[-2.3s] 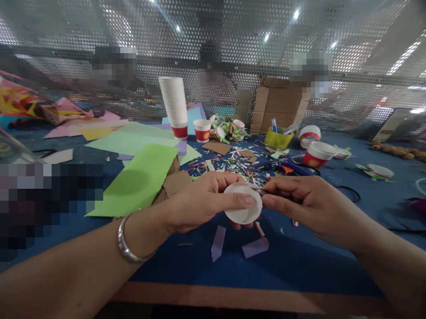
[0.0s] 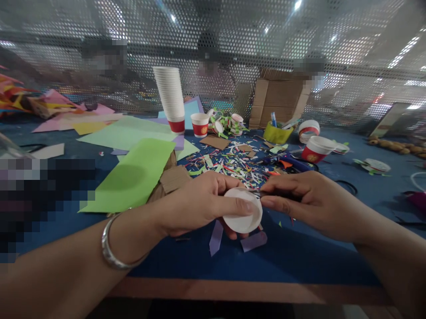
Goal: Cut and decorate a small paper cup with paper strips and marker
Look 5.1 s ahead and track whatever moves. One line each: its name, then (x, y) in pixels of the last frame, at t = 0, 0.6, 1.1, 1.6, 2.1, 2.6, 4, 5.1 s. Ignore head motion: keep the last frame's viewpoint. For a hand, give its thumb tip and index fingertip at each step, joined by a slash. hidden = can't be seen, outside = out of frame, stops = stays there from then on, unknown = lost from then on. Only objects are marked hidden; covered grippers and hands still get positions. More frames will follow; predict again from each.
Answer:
shallow white paper cup base with red edge: (242, 211) (239, 206) (240, 203) (239, 210) (242, 216) (238, 212) (234, 186) (238, 189)
small dark metal thread snips: (274, 194) (272, 191) (274, 190) (274, 191) (275, 196) (268, 206) (271, 175) (272, 180)
left hand: (263, 219)/(255, 216) (266, 204)/(255, 214) (266, 204)/(254, 209) (254, 212)/(249, 219) (272, 210)/(256, 221) (247, 201)/(237, 213) (241, 180)/(244, 188) (247, 181)/(250, 186)
right hand: (258, 202)/(263, 211) (258, 198)/(260, 207) (257, 195)/(261, 207) (251, 199)/(257, 202) (256, 199)/(259, 209) (261, 212)/(261, 215) (255, 178)/(253, 172) (255, 184)/(253, 183)

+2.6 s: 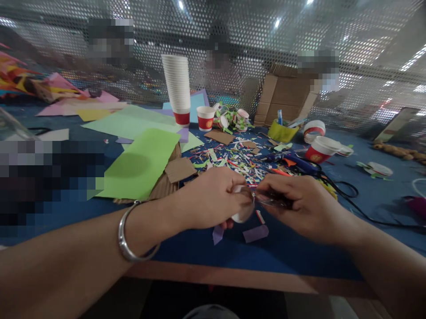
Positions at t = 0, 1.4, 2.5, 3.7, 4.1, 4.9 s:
shallow white paper cup base with red edge: (242, 204) (239, 179) (243, 181) (236, 174) (239, 183) (241, 180)
small dark metal thread snips: (272, 200) (276, 170) (277, 175) (276, 169) (280, 168) (274, 176)
left hand: (251, 194)/(241, 204) (246, 173)/(249, 181) (253, 175)/(255, 180) (254, 166)/(252, 172) (258, 178)/(255, 181) (253, 174)/(252, 183)
right hand: (264, 205)/(264, 209) (260, 172)/(258, 167) (260, 178)/(257, 178) (271, 164)/(268, 185) (276, 160)/(270, 184) (259, 178)/(255, 183)

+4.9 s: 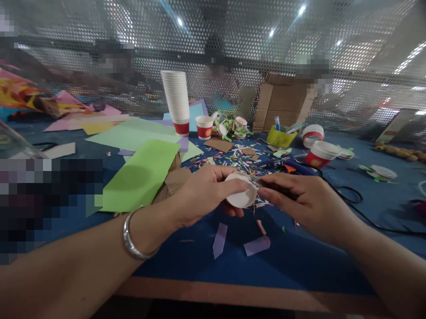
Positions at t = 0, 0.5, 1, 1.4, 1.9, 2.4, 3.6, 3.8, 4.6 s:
shallow white paper cup base with red edge: (240, 191) (240, 191) (237, 191) (240, 196) (245, 199) (247, 203) (245, 205) stops
small dark metal thread snips: (273, 186) (272, 186) (270, 187) (272, 191) (277, 191) (278, 193) (277, 195) stops
left hand: (252, 185)/(251, 193) (252, 182)/(249, 193) (255, 190)/(249, 194) (260, 198)/(250, 198) (269, 192)/(255, 199) (276, 197)/(260, 205) (266, 207)/(257, 208) (267, 210)/(257, 209) (268, 209)/(255, 209)
right hand: (258, 188)/(255, 192) (259, 190)/(256, 195) (259, 193)/(252, 187) (260, 194)/(251, 193) (264, 195)/(255, 190) (265, 199)/(254, 195) (264, 201)/(260, 206) (263, 201)/(265, 209) (263, 202)/(257, 203)

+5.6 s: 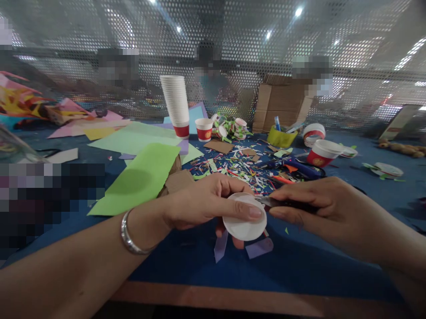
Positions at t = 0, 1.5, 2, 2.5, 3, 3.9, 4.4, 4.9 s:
shallow white paper cup base with red edge: (245, 216) (246, 206) (246, 208) (247, 208) (243, 200) (254, 194) (258, 197) (260, 178)
small dark metal thread snips: hidden (281, 195) (283, 196) (285, 196) (281, 178) (286, 183) (286, 175) (284, 175)
left hand: (272, 219)/(257, 218) (273, 203)/(258, 211) (273, 207)/(262, 212) (278, 203)/(267, 216) (271, 197)/(259, 202) (274, 222)/(258, 179) (270, 221)/(263, 172) (258, 165)/(262, 163)

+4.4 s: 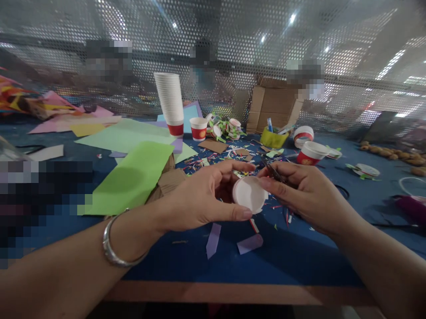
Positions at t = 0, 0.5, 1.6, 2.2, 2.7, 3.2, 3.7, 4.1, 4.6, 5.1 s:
shallow white paper cup base with red edge: (249, 195) (251, 177) (250, 197) (237, 177) (238, 180) stops
small dark metal thread snips: (276, 175) (273, 174) (276, 180) (266, 189) (263, 195) stops
left hand: (259, 217)/(254, 171) (249, 165)/(253, 163) (262, 223)/(260, 181) (240, 198)/(242, 166) (241, 198)/(243, 168) (249, 200)/(245, 169) (245, 199)/(246, 170) stops
right hand: (255, 182)/(256, 184) (252, 183)/(254, 188) (251, 192)/(255, 187) (249, 191)/(250, 201) (250, 195)/(254, 210) (251, 198)/(256, 210) (251, 198)/(261, 214) (251, 196)/(262, 212) (250, 198)/(264, 213) (251, 198)/(260, 213)

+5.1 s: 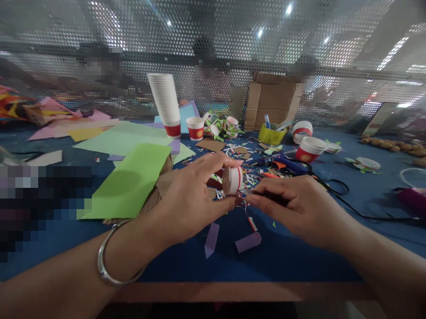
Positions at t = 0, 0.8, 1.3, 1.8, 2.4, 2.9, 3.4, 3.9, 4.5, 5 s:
shallow white paper cup base with red edge: (232, 181) (232, 181) (235, 184) (235, 188) (233, 183) (236, 193) (238, 216) (238, 214) (237, 214) (238, 198)
small dark metal thread snips: (261, 195) (261, 191) (262, 190) (264, 194) (272, 184) (266, 192) (267, 192) (266, 192) (266, 191) (271, 184)
left hand: (238, 199)/(241, 169) (235, 194)/(242, 170) (232, 196)/(246, 174) (232, 192)/(251, 179) (246, 196)/(246, 181) (252, 204)/(236, 211) (258, 215)/(244, 226) (262, 203)/(242, 227) (255, 228)/(246, 218) (255, 218)/(251, 189)
right hand: (247, 197)/(257, 212) (247, 192)/(258, 210) (247, 196)/(266, 212) (250, 205)/(265, 221) (249, 196)/(258, 188) (253, 196)/(256, 198) (247, 213)/(256, 215) (247, 213)/(258, 215) (250, 214)/(265, 218) (250, 201)/(259, 203)

